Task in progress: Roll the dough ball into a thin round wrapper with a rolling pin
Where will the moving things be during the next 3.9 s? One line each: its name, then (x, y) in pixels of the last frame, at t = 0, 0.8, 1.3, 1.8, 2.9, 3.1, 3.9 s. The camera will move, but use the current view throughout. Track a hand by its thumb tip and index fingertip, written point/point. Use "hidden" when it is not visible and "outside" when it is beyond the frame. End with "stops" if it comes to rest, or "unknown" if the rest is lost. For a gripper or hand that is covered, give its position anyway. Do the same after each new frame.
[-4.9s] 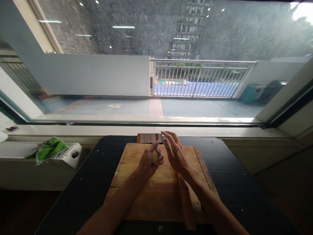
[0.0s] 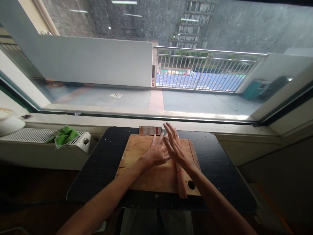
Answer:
left hand: (174, 154)/(175, 142) (172, 149)/(171, 139) (135, 130)/(136, 123) (137, 127)/(136, 120) (131, 127)/(131, 120) (151, 147)/(154, 140) (156, 160)/(159, 155)
right hand: (163, 138)/(162, 124) (171, 138)/(169, 126) (147, 139)/(149, 126) (136, 153)/(131, 141) (146, 139)/(142, 132) (161, 129)/(157, 121) (157, 137)/(151, 134)

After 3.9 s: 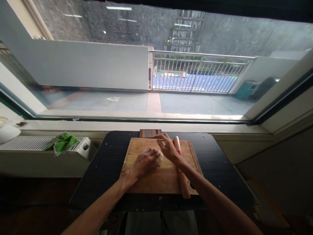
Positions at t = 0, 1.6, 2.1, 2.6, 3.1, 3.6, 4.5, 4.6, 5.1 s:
wooden rolling pin with red label: (180, 164) (180, 164) (180, 164) (177, 156) (155, 159) (156, 157) (155, 159) (155, 161) (155, 151)
right hand: (158, 139)/(152, 137) (137, 148)/(134, 137) (152, 135)/(149, 131) (177, 163)/(176, 162) (161, 162)/(155, 157) (158, 149)/(159, 139) (157, 150)/(159, 138) (157, 152)/(159, 139) (156, 139)/(157, 130)

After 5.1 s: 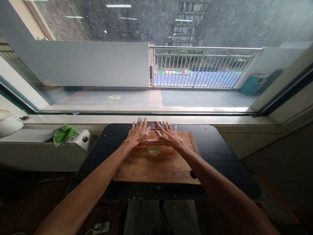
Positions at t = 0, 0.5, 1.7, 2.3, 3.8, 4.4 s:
left hand: (149, 127)/(146, 117) (149, 122)/(146, 114) (147, 129)/(142, 120) (148, 129)/(144, 120) (149, 137)/(142, 127) (151, 131)/(149, 121)

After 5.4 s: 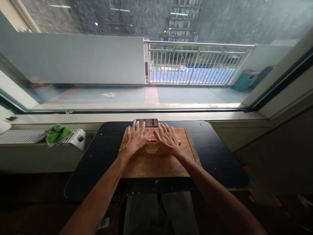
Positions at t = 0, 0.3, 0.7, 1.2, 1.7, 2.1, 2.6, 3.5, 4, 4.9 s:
wooden rolling pin with red label: (153, 142) (152, 142) (153, 142) (159, 129) (161, 133) (161, 135) (157, 139) (158, 142) (158, 137) (158, 139)
left hand: (147, 130)/(144, 122) (146, 131)/(144, 126) (144, 130)/(145, 125) (148, 155)/(150, 137) (156, 144)/(149, 139) (158, 154)/(150, 146) (140, 136)/(139, 132) (152, 134)/(153, 122) (153, 125)/(150, 116) (151, 130)/(149, 119)
right hand: (154, 132)/(158, 124) (154, 135)/(154, 128) (164, 146)/(158, 138) (167, 137)/(162, 130) (167, 140)/(165, 132) (166, 142)/(163, 135) (166, 143)/(162, 138) (162, 137)/(164, 127) (160, 128)/(160, 119) (160, 130)/(162, 121)

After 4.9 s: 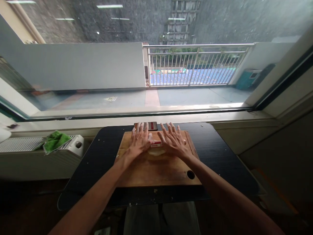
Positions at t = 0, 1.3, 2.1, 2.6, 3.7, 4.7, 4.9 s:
wooden rolling pin with red label: (157, 143) (159, 147) (158, 140) (158, 148) (158, 144) (159, 153) (158, 155)
left hand: (150, 134)/(147, 122) (150, 141)/(148, 129) (153, 131)/(153, 121) (146, 139)/(145, 127) (149, 136)/(145, 123) (146, 143)/(148, 130) (148, 145)/(147, 133)
right hand: (158, 134)/(160, 123) (158, 148)/(161, 132) (163, 133)/(162, 123) (166, 144)/(166, 131) (166, 139)/(166, 127) (165, 146)/(165, 132) (166, 150)/(166, 134)

